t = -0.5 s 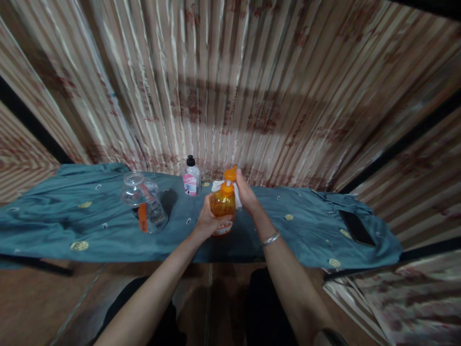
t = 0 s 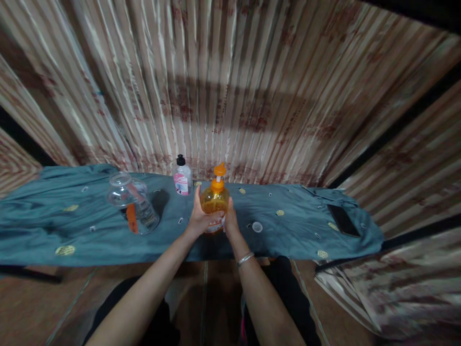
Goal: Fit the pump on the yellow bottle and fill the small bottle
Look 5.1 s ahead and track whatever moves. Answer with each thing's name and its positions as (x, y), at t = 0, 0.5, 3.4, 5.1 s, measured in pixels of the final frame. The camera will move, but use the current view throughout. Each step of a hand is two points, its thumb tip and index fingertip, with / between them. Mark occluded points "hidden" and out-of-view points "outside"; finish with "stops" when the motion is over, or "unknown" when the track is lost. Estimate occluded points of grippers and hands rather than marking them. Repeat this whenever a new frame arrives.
yellow soap bottle: (215, 204) (211, 203) (234, 194) (264, 189)
orange pump with tube: (219, 175) (217, 173) (243, 163) (279, 163)
white paper tissue: hidden (219, 206) (228, 229) (222, 223)
left hand: (223, 212)/(202, 184) (214, 204)/(205, 187) (242, 204)/(230, 187) (210, 230)/(207, 208)
right hand: (230, 192)/(217, 199) (219, 206)/(224, 190) (224, 209)/(238, 186) (258, 209)/(272, 201)

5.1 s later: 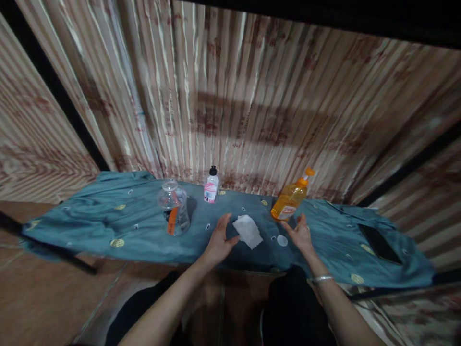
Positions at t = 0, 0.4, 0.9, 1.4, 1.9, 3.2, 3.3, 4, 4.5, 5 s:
white paper tissue: (248, 231) (248, 231) (248, 231) (243, 224) (237, 231) (242, 234) stops
small bottle with pink label: (211, 188) (211, 188) (211, 188) (211, 188) (211, 188) (229, 225) (231, 227) (237, 242) stops
black bottle cap: (213, 170) (213, 170) (213, 170) (213, 170) (213, 170) (241, 203) (244, 203) (247, 206) (244, 208) (245, 210)
left hand: (237, 237)/(233, 215) (233, 232)/(227, 216) (219, 227)/(215, 219) (209, 228)/(205, 218) (212, 229)/(206, 219) (230, 239)/(220, 209) (234, 244)/(224, 212) (244, 257)/(239, 222) (240, 256)/(234, 221) (239, 259)/(234, 224)
right hand: (282, 221)/(296, 214) (250, 219)/(252, 208) (235, 209)/(234, 201) (248, 217)/(247, 220) (235, 229)/(232, 222) (227, 208)/(232, 203) (231, 207)/(233, 205) (246, 210)/(242, 207) (246, 212)/(241, 209) (241, 215)/(241, 213)

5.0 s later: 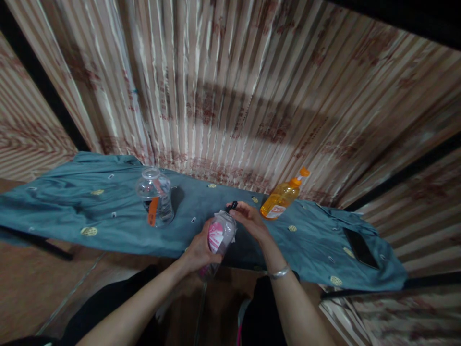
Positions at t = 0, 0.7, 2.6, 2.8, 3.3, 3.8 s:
small bottle with pink label: (218, 238) (221, 237) (217, 231) (237, 209) (244, 202) (242, 199)
black bottle cap: (232, 207) (237, 208) (258, 223) stops
right hand: (228, 212)/(229, 209) (231, 215)/(229, 208) (209, 246)/(211, 230) (229, 223)/(230, 216) (234, 210)/(238, 204) (231, 210)/(236, 207)

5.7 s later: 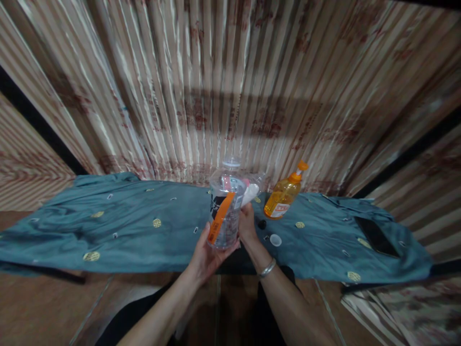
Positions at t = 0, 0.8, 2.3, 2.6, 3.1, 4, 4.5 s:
small bottle with pink label: hidden (243, 206) hidden (230, 211) stops
large clear bottle with orange label: (225, 207) (188, 204) (183, 213) (183, 214) (179, 212) (173, 213) (169, 212)
left hand: (211, 220)/(224, 223) (165, 220)/(176, 215) (161, 217)/(159, 213) (161, 216)/(155, 211) (156, 213)/(147, 205) (149, 213)/(139, 203) (145, 213)/(134, 202)

